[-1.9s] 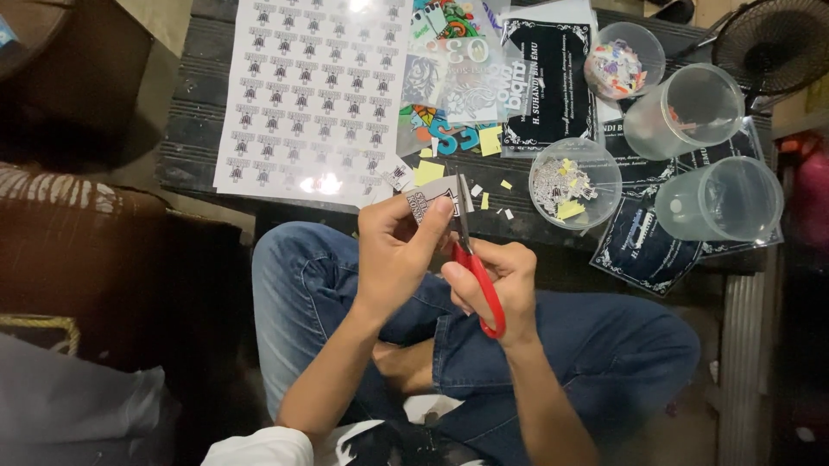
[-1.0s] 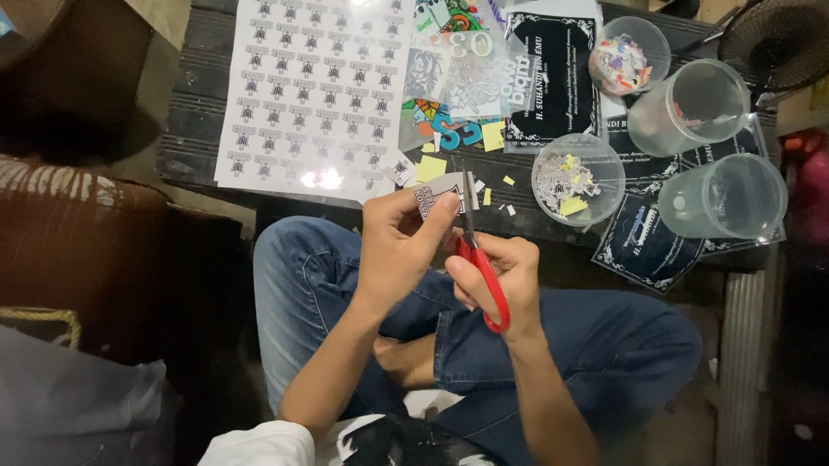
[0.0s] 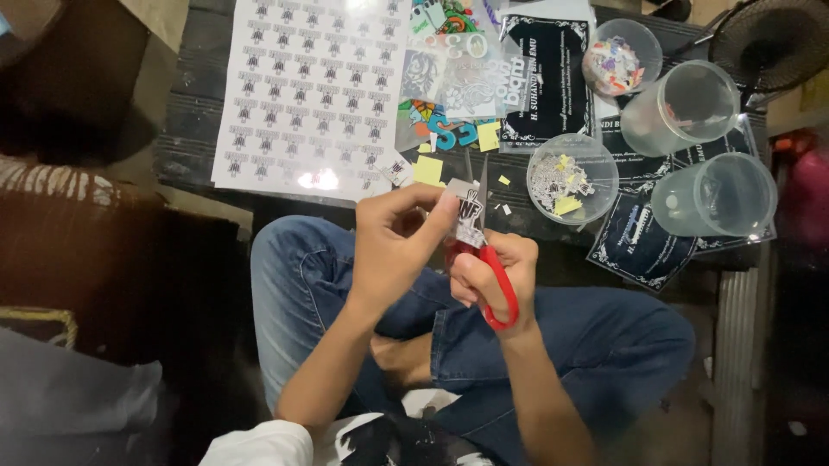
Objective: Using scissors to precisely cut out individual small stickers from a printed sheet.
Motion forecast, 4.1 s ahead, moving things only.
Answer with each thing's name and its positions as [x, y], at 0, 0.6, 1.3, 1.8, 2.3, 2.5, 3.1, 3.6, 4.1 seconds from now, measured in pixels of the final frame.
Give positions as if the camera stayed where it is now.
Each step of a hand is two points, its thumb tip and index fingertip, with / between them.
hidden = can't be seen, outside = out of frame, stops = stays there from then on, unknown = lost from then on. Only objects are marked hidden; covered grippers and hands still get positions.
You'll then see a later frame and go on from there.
small black-and-white logo sticker: [466, 212] [460, 221] [470, 220] [462, 217] [452, 214] [443, 217] [429, 225] [428, 213] [427, 188]
left hand: [455, 199]/[460, 209] [453, 196]/[463, 207] [457, 196]/[465, 207] [452, 192]/[460, 196] [444, 186]/[456, 193] [441, 189]/[451, 196] [433, 197]/[443, 205] [438, 189]/[443, 194] [434, 180]/[441, 181]
right hand: [452, 254]/[470, 289] [447, 259]/[463, 291] [443, 255]/[460, 292] [443, 253]/[459, 292] [448, 256]/[461, 286] [449, 257]/[460, 284] [458, 267]/[453, 268] [458, 263]/[457, 269] [461, 259]/[465, 272]

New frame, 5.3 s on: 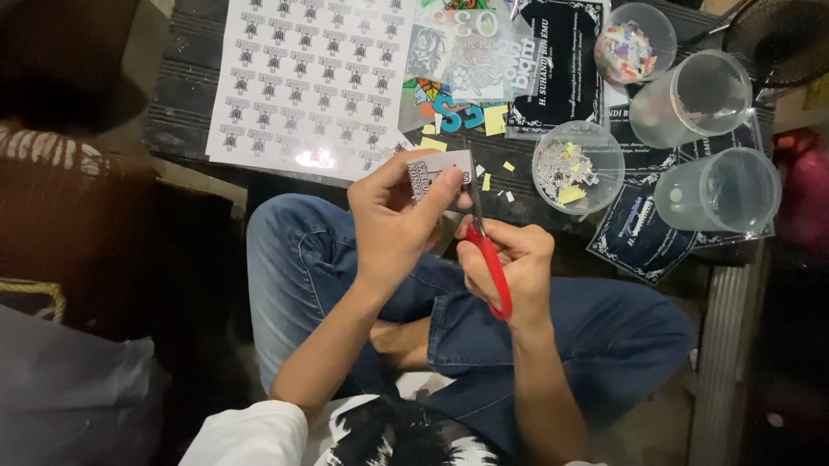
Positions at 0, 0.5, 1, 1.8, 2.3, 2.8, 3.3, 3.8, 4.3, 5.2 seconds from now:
small black-and-white logo sticker: [439, 176] [438, 178] [437, 175] [448, 176] [436, 178] [443, 173] [449, 148] [443, 155] [447, 156] [436, 158]
left hand: [452, 173]/[452, 160] [453, 175]/[448, 166] [451, 172]/[446, 166] [462, 178]/[459, 167] [450, 176]/[447, 168] [458, 171]/[451, 157] [457, 166]/[456, 176] [453, 166]/[455, 187] [454, 166]/[459, 189] [436, 167]/[437, 200]
right hand: [460, 244]/[458, 242] [458, 248]/[456, 247] [460, 247]/[456, 244] [454, 236]/[463, 271] [458, 246]/[459, 254] [456, 237]/[456, 259] [458, 240]/[460, 267] [452, 237]/[458, 270] [450, 235]/[461, 274] [448, 249]/[452, 266]

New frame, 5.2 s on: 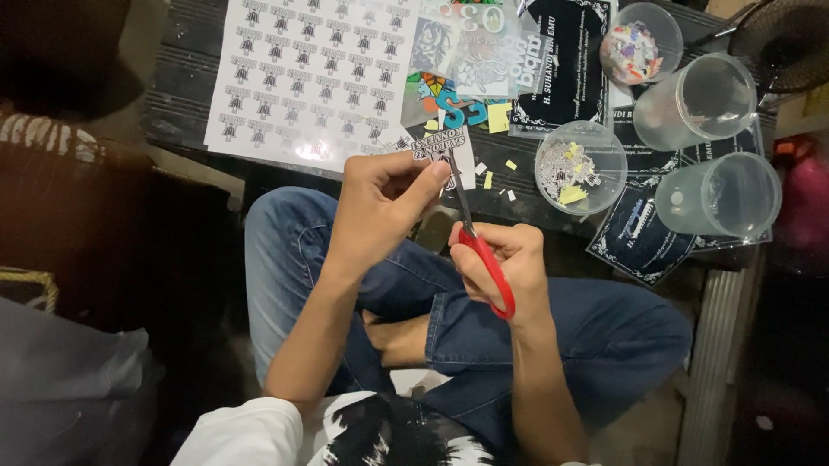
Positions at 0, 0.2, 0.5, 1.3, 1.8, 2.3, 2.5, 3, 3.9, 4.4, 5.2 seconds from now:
red-handled scissors: [470, 233] [471, 233] [471, 231] [473, 228] [477, 228] [476, 228] [475, 227] [475, 228] [477, 227] [479, 227] [564, 192]
small black-and-white logo sticker: [443, 154] [444, 154] [445, 155] [447, 160] [455, 175] [453, 177] [456, 175] [448, 174] [457, 175] [459, 177] [490, 186]
left hand: [442, 162]/[442, 196] [447, 167]/[450, 194] [442, 165]/[447, 185] [448, 160]/[450, 189] [457, 173]/[452, 204] [460, 175]/[458, 200] [457, 178]/[455, 200] [457, 170]/[456, 191] [467, 176]/[471, 187] [469, 178]/[473, 185] [495, 197]/[485, 190]
right hand: [452, 246]/[455, 263] [452, 246]/[455, 261] [455, 247]/[452, 257] [451, 242]/[460, 262] [456, 236]/[467, 270] [456, 240]/[470, 274] [455, 241]/[470, 274] [449, 239]/[473, 273] [451, 236]/[468, 275] [454, 234]/[468, 272] [512, 194]/[530, 181]

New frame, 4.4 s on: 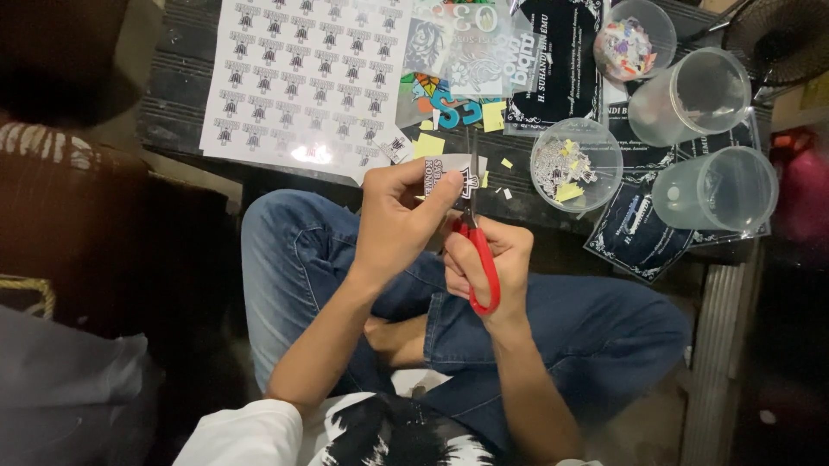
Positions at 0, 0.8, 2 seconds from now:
red-handled scissors: [471, 225] [555, 189] [478, 234]
small black-and-white logo sticker: [451, 176] [482, 185] [466, 166]
left hand: [460, 177]/[465, 183] [487, 195]/[477, 188] [456, 179]/[469, 188]
right hand: [447, 233]/[462, 270] [504, 192]/[522, 178] [446, 252]/[462, 260]

